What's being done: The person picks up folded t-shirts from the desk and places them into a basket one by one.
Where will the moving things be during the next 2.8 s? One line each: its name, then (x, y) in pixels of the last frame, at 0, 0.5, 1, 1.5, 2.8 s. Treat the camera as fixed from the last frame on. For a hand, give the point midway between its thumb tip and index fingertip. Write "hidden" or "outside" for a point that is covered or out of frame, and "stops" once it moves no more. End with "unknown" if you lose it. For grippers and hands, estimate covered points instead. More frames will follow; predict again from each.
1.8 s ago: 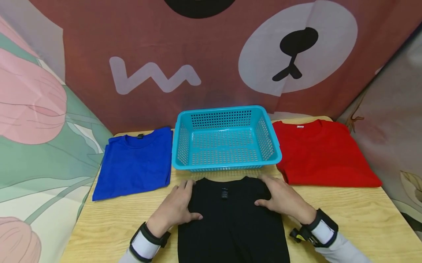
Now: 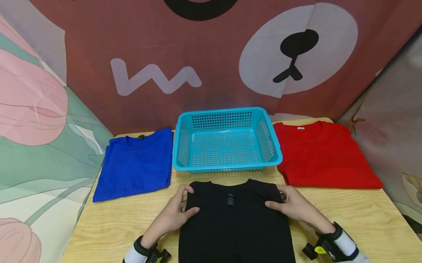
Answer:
folded black t-shirt: (235, 229) (236, 229) (237, 224) (235, 208) (229, 153)
left hand: (197, 202) (193, 200) (195, 204) (185, 184) (176, 128)
right hand: (267, 200) (271, 204) (273, 197) (279, 177) (276, 116)

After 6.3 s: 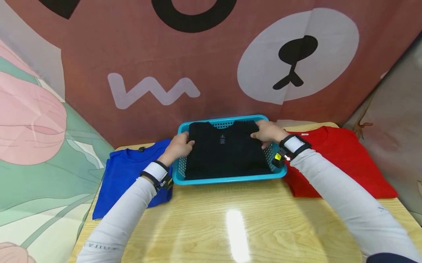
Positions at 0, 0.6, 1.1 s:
left hand: (193, 142) (200, 144) (207, 165)
right hand: (256, 128) (255, 136) (250, 157)

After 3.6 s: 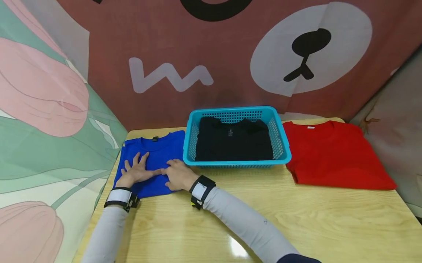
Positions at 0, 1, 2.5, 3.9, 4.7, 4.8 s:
folded blue t-shirt: (152, 164) (157, 187) (182, 223) (228, 220) (237, 219) (237, 218)
left hand: (156, 161) (161, 180) (189, 216) (229, 220) (216, 192) (210, 187)
right hand: (165, 179) (172, 204) (199, 253) (243, 241) (266, 183) (267, 180)

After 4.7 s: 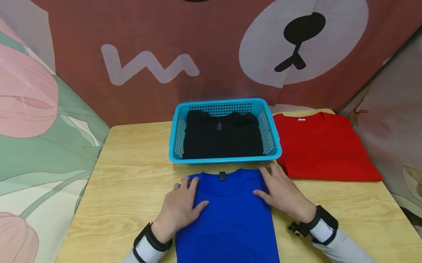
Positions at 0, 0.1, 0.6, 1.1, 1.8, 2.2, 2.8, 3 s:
folded blue t-shirt: (226, 219) (226, 218) (227, 217) (227, 216) (228, 204) (227, 182) (228, 161) (227, 155)
left hand: (204, 191) (198, 187) (196, 193) (202, 192) (193, 183) (185, 160) (183, 136) (182, 130)
right hand: (256, 180) (258, 177) (258, 187) (259, 188) (269, 180) (274, 158) (278, 135) (278, 129)

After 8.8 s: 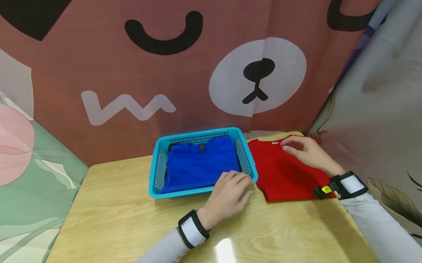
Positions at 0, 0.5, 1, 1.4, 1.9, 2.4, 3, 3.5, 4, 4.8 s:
folded red t-shirt: (295, 169) (295, 169) (289, 168) (288, 169) (290, 176) (291, 183) (292, 195) (292, 210) (293, 223) (295, 237)
left hand: (255, 187) (278, 204) (277, 203) (277, 204) (276, 210) (273, 217) (271, 228) (270, 244) (273, 253) (283, 245)
right hand: (285, 148) (298, 149) (298, 159) (298, 161) (298, 167) (299, 173) (302, 183) (305, 197) (306, 201) (306, 215)

